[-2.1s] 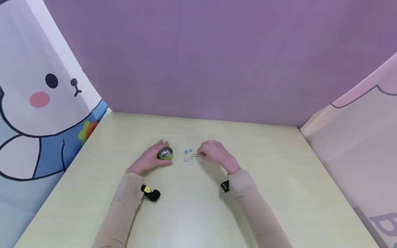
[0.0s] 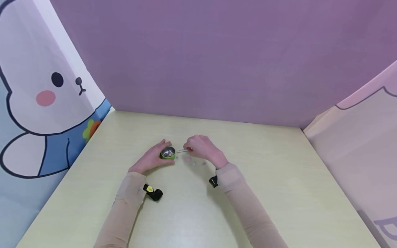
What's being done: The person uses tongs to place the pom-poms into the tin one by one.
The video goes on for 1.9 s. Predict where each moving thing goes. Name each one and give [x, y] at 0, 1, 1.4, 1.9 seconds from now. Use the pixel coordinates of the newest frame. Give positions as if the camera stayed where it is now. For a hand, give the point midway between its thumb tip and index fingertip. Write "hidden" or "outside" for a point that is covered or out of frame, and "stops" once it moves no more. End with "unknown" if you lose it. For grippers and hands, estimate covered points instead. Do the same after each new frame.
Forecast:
right hand: [191, 151] [181, 152] [182, 152] [185, 154]

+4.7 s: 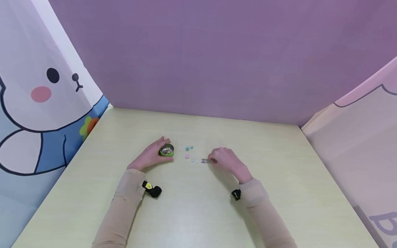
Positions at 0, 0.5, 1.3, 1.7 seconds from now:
small metal tongs: [207, 161] [208, 160] [207, 156] [203, 153]
purple pom-pom: [203, 161] [203, 160] [202, 156] [198, 153]
right hand: [213, 163] [214, 162] [213, 157] [211, 154]

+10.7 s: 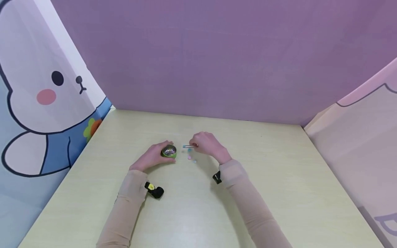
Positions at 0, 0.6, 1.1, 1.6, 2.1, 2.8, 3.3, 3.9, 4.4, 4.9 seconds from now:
small metal tongs: [189, 146] [183, 147] [179, 148] [176, 149] [177, 150] [185, 149] [191, 149] [199, 155] [201, 161] [200, 161]
small blue pom-pom: [184, 147] [178, 148] [173, 149] [170, 151] [171, 151] [170, 151] hidden hidden hidden hidden
right hand: [196, 148] [191, 148] [184, 149] [182, 150] [181, 150] [191, 150] [198, 150] [207, 156] [208, 162] [207, 163]

